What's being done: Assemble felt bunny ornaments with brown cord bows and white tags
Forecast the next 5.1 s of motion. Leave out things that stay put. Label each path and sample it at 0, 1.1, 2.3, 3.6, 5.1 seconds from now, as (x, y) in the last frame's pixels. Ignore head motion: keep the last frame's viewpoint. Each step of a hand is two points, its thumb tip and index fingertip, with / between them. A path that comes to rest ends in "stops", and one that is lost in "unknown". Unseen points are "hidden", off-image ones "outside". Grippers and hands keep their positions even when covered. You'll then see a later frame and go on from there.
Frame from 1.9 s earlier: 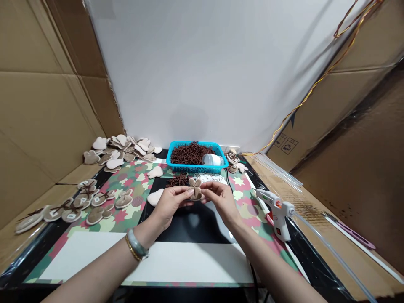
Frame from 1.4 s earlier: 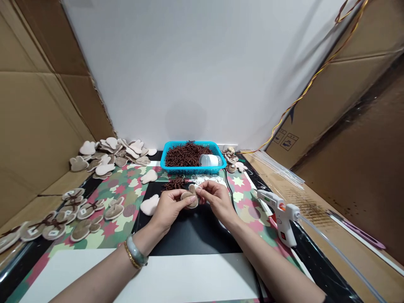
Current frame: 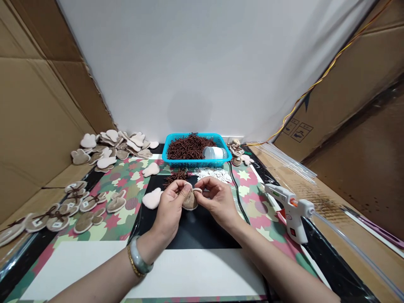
left hand: (191, 183)/(190, 186) (193, 183)/(191, 185) (196, 186)/(195, 189) (195, 186)/(192, 192) (200, 198)/(199, 197)
right hand: (193, 192)/(196, 189) (194, 188)/(196, 196) (198, 192)/(198, 201) (185, 203)/(192, 203) (196, 187)/(199, 191)

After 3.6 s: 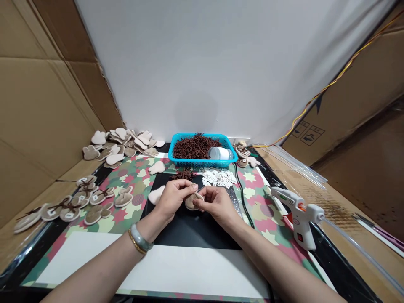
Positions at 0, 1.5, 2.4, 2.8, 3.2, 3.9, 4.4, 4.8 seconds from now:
tan felt bunny: (193, 200) (200, 198) (203, 195) (197, 196) (195, 198) (196, 197) (198, 196) (198, 190)
left hand: (202, 185)/(198, 191) (206, 197)/(205, 196) (208, 195)/(204, 198) (206, 194)/(199, 190) (200, 194)/(196, 191) (199, 191)/(194, 191) (207, 201)/(203, 192) (205, 191)/(199, 181)
right hand: (191, 201)/(197, 202) (203, 186)/(205, 191) (208, 180)/(206, 185) (203, 186)/(203, 190) (201, 187)/(201, 191) (203, 185)/(203, 190) (206, 183)/(206, 189) (203, 188)/(204, 189)

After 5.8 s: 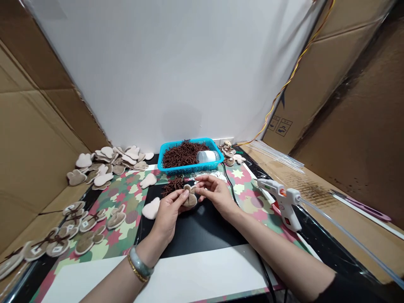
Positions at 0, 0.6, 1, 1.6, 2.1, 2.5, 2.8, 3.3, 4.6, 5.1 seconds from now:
tan felt bunny: (189, 198) (187, 201) (191, 202) (191, 195) (190, 201) (189, 210) (189, 211) (188, 211) (183, 206) (184, 214)
tan felt bunny with cream back: (151, 209) (151, 209) (151, 209) (151, 209) (152, 210) (156, 209) (157, 207) (169, 209) hidden hidden
left hand: (192, 191)/(193, 191) (185, 187)/(187, 187) (189, 190)/(191, 191) (194, 195)/(192, 189) (163, 198)/(159, 192) (162, 217)/(160, 200) (162, 209)/(164, 207) (170, 201)/(169, 197) (183, 207)/(180, 191) (175, 208)/(176, 194)
right hand: (195, 190)/(195, 180) (189, 200)/(190, 199) (190, 195)/(194, 196) (193, 191)/(196, 191) (189, 195)/(195, 198) (188, 208)/(191, 207) (188, 209)/(190, 206) (192, 205)/(190, 202) (191, 204)/(188, 197) (185, 206)/(188, 207)

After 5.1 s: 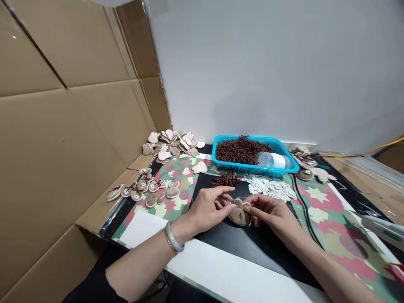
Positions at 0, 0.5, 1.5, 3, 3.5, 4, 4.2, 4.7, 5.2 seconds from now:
tan felt bunny: (240, 214) (239, 214) (243, 208) (263, 204) (258, 201) (258, 202) (258, 202) (259, 205) (259, 206)
pink thread snips: hidden hidden hidden outside outside outside (306, 234) (285, 225) (283, 224)
left hand: (231, 204)/(233, 190) (175, 195)/(175, 195) (248, 211)/(246, 200) (273, 207)/(259, 197) (267, 203)/(257, 197) (267, 204)/(259, 197) (267, 205)/(260, 200) (267, 205)/(264, 203) (268, 207)/(264, 203)
right hand: (244, 206)/(244, 208) (242, 205)/(243, 209) (251, 202)/(251, 204) outside unknown

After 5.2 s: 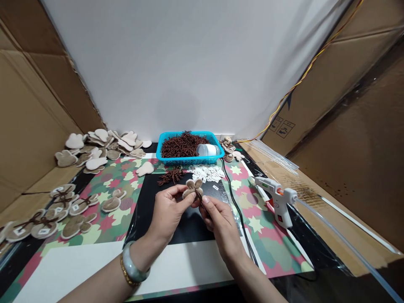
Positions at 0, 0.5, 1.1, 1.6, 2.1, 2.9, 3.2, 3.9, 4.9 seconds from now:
tan felt bunny: (193, 193) (193, 193) (193, 192) (194, 190) (196, 204) (199, 212) (198, 214) (195, 221) (193, 219)
pink thread snips: (203, 204) (202, 202) (202, 202) (244, 213) (259, 226) stops
left hand: (198, 192)/(198, 189) (199, 192)/(198, 190) (197, 192)/(198, 191) (197, 189)/(191, 183) (203, 193)/(201, 197) (128, 196)/(118, 209) (198, 216)/(195, 212) (199, 218)/(199, 223) (197, 223)/(197, 211)
right hand: (203, 195)/(196, 210) (202, 196)/(196, 210) (202, 195)/(196, 208) (236, 211)/(234, 209) (233, 212)/(228, 199) (208, 209)/(211, 199) (206, 213)/(210, 211) (204, 220)/(198, 222) (203, 217)/(201, 222)

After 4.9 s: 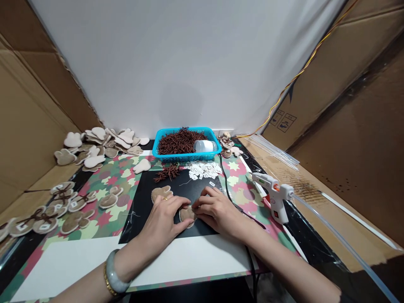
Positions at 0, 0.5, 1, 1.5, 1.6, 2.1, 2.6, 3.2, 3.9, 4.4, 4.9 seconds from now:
tan felt bunny: (187, 215) (186, 215) (186, 217) (190, 207) (189, 207) (184, 189) (185, 182) (211, 180) (214, 183) (207, 180) (209, 185)
left hand: (191, 219)/(191, 207) (192, 214)/(192, 213) (188, 214)/(190, 214) (188, 207)/(192, 209) (188, 206)/(191, 210) (183, 188)/(184, 190) (184, 183)/(186, 185) (209, 179)/(211, 181) (211, 183)/(216, 185) (204, 180)/(207, 183) (207, 185)/(210, 186)
right hand: (197, 213)/(196, 218) (196, 212)/(196, 218) (197, 211)/(197, 217) (207, 209)/(206, 209) (208, 208)/(206, 210) (213, 163)/(211, 166) (203, 166)/(202, 172) (218, 193)/(213, 198) (216, 179)/(218, 186) (223, 177)/(221, 185) (213, 171)/(215, 178)

